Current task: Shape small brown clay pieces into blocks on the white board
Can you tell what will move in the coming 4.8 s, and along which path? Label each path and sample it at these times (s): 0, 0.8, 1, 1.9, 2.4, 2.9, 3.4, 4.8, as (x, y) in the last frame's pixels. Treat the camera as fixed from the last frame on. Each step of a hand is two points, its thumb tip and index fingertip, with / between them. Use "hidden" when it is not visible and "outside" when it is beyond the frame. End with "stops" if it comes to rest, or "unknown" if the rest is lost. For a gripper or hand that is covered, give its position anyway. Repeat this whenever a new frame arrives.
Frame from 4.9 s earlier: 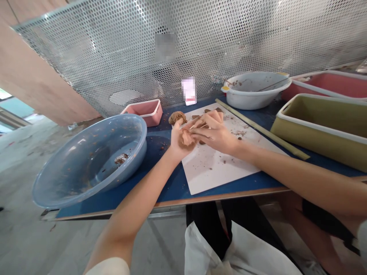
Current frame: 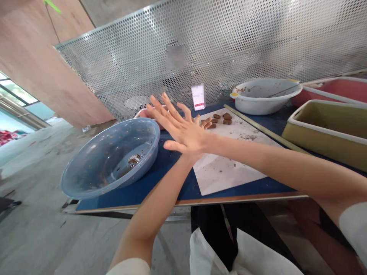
right hand: (160, 145)/(147, 106) (178, 132)/(176, 105) (166, 133)/(162, 99) (190, 126)/(189, 124) (196, 133)/(194, 133) (203, 137)/(202, 138) (210, 131)/(211, 136) (209, 131)/(210, 139)

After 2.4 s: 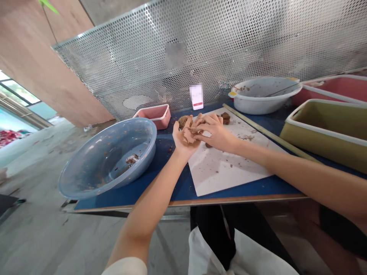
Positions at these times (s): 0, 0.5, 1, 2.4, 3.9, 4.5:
left hand: (178, 119)/(192, 113) (181, 117)/(196, 114) (185, 118)/(195, 118) (186, 120)/(194, 119) (194, 128)/(195, 125) (199, 132)/(202, 129)
right hand: (194, 133)/(192, 133) (201, 138)/(200, 138) (207, 131)/(209, 136) (206, 131)/(208, 139) (208, 137)/(208, 139) (208, 141)/(209, 145)

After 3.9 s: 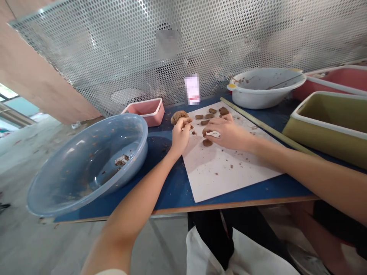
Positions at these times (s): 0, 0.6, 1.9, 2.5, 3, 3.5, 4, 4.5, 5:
left hand: (190, 125)/(191, 122) (195, 130)/(198, 126) (189, 129)/(197, 127) (193, 143)/(201, 144) (194, 143)/(203, 145) (190, 145)/(200, 142) (192, 143)/(203, 140) (193, 142)/(207, 140) (192, 142)/(206, 142)
right hand: (206, 135)/(206, 137) (205, 139)/(206, 143) (205, 138)/(203, 137) (215, 139)/(204, 140) (215, 140)/(205, 141) (213, 136)/(209, 140) (210, 139)/(210, 144) (209, 143)/(207, 146) (210, 142)/(206, 146)

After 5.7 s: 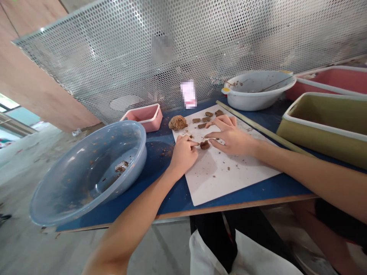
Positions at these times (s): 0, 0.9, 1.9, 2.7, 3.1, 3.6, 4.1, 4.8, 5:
left hand: (190, 147)/(200, 145) (195, 151)/(201, 150) (198, 153)/(201, 152) (194, 149)/(200, 147) (191, 147)/(198, 146) (194, 145)/(199, 141) stops
right hand: (210, 139)/(207, 141) (209, 147)/(203, 144) (209, 147)/(202, 145) (209, 145)/(204, 145) (208, 146)/(206, 141) (210, 145)/(212, 147) (211, 144)/(212, 148) (207, 147)/(211, 144) (206, 150)/(207, 145)

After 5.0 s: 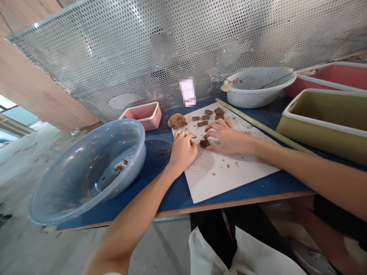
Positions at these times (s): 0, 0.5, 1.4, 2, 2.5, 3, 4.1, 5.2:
small brown clay piece: (204, 143) (204, 142) (204, 139) (204, 134) (207, 127) (208, 130) (206, 140) (208, 140)
left hand: (191, 143)/(197, 139) (191, 142)/(197, 139) (191, 142)/(197, 137) (201, 132)/(200, 136) (204, 133)/(202, 132) (208, 137)/(200, 128) (188, 141)/(196, 134) (180, 119)/(182, 116)
right hand: (205, 148)/(206, 143) (204, 146)/(205, 142) (203, 143)/(205, 141) (205, 139)/(202, 133) (211, 127)/(210, 134) (208, 130)/(207, 136) (205, 144)/(206, 141) (210, 129)/(210, 129)

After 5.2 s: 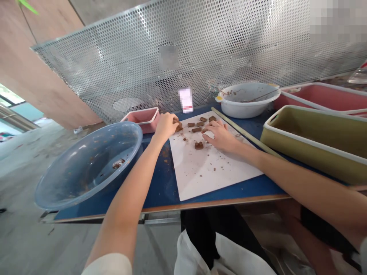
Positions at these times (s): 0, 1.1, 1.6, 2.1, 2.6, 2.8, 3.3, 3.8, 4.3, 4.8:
tiny pinch of brown clay: hidden hidden hidden (188, 128) (202, 126) (204, 126) (205, 127) (203, 127) (203, 128) hidden
left hand: (177, 124)/(179, 122) (180, 129)/(184, 130) (180, 125)/(183, 127) (188, 119)/(187, 131) (204, 122)/(205, 129) (207, 123)/(205, 130) (207, 125)/(204, 132) (206, 127)/(200, 132) (205, 127)/(200, 133) (183, 129)/(183, 122)
right hand: (203, 135)/(202, 136) (202, 136)/(202, 136) (202, 136)/(201, 136) (200, 135)/(198, 126) (202, 127)/(203, 126) (203, 127)/(203, 128) (206, 128)/(202, 128) (204, 129)/(199, 128) (201, 130)/(200, 131) (203, 131)/(205, 135)

